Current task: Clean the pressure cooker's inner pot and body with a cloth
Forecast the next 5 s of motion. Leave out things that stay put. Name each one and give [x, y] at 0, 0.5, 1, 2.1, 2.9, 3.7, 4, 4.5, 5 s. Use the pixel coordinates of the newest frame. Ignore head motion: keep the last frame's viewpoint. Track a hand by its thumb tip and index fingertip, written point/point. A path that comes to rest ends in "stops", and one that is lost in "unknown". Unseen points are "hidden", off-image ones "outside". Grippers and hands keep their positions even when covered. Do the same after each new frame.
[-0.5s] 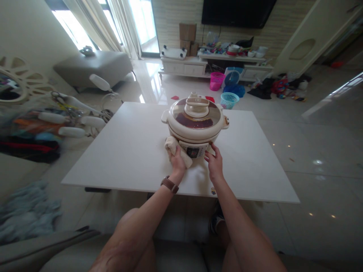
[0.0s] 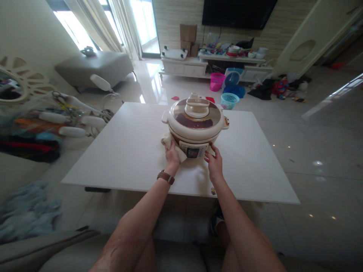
beige patterned cloth: hidden [172, 147] [174, 148] [173, 147] [173, 148] [173, 147] [169, 143] [164, 133] [171, 113]
right hand: [206, 152]/[210, 144] [206, 153]/[209, 144] [206, 153]/[209, 144] [206, 152]/[210, 144] [206, 153]/[209, 144] [206, 153]/[210, 144] [206, 153]/[209, 145] [209, 153]/[209, 145] [219, 154]/[218, 147]

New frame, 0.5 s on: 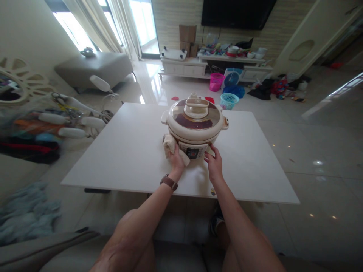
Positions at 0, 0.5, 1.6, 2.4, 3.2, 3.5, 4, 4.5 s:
beige patterned cloth: [172, 147] [173, 148] [173, 148] [173, 148] [172, 148] [169, 143] [164, 134] [170, 113]
left hand: [176, 142]/[171, 138] [177, 144]/[172, 140] [177, 144]/[172, 140] [177, 144]/[172, 139] [175, 142]/[171, 138] [170, 136]/[170, 134] [167, 132]/[166, 127] [189, 115]/[185, 106]
right hand: [206, 153]/[209, 145] [206, 153]/[209, 144] [206, 152]/[210, 145] [206, 153]/[209, 145] [206, 153]/[210, 145] [206, 153]/[209, 145] [209, 153]/[209, 145] [219, 154]/[218, 147]

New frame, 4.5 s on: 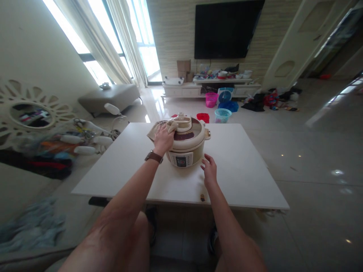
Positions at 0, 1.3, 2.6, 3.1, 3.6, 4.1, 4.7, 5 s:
beige patterned cloth: [161, 129] [222, 155] [202, 132] [204, 147] [205, 150] [204, 156] [205, 157] [200, 160]
left hand: [175, 130]/[173, 123] [167, 148]/[169, 153] [161, 152]/[161, 150] [169, 154]/[166, 145] [166, 151]/[164, 145] stops
right hand: [203, 161]/[204, 155] [226, 157]/[222, 152] [195, 138]/[202, 128] [194, 152]/[201, 146] [196, 154]/[197, 153] [197, 156]/[199, 156] [201, 155]/[203, 156] [194, 159]/[196, 158]

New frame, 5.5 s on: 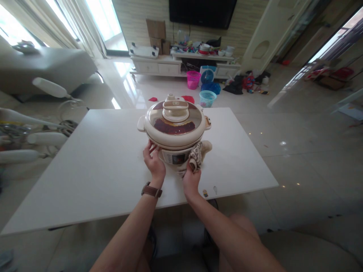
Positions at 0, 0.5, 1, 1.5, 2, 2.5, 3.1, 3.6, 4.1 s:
beige patterned cloth: [196, 157] [188, 167] [205, 145] [203, 148] [202, 143] [194, 123] [190, 124] [194, 122] [187, 123]
right hand: [188, 159]/[188, 157] [183, 165]/[181, 167] [201, 144]/[200, 143] [197, 149]/[197, 146] [190, 154]/[193, 144] [186, 145]/[183, 128] [186, 146]/[179, 130] [192, 144]/[186, 126] [192, 140]/[186, 123]

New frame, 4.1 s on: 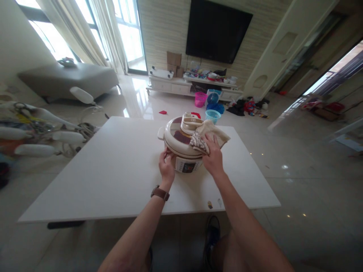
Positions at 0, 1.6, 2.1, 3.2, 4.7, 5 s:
beige patterned cloth: [209, 136] [222, 174] [224, 181] [224, 181] [222, 180] [221, 186]
left hand: [170, 155]/[168, 147] [171, 156]/[167, 147] [175, 162]/[167, 154] [181, 166]/[170, 155] [176, 165]/[163, 150] [171, 161]/[163, 146]
right hand: [203, 151]/[200, 136] [227, 171]/[225, 171] [225, 154]/[224, 154] [213, 152]/[216, 156] [221, 169]/[222, 163] unknown

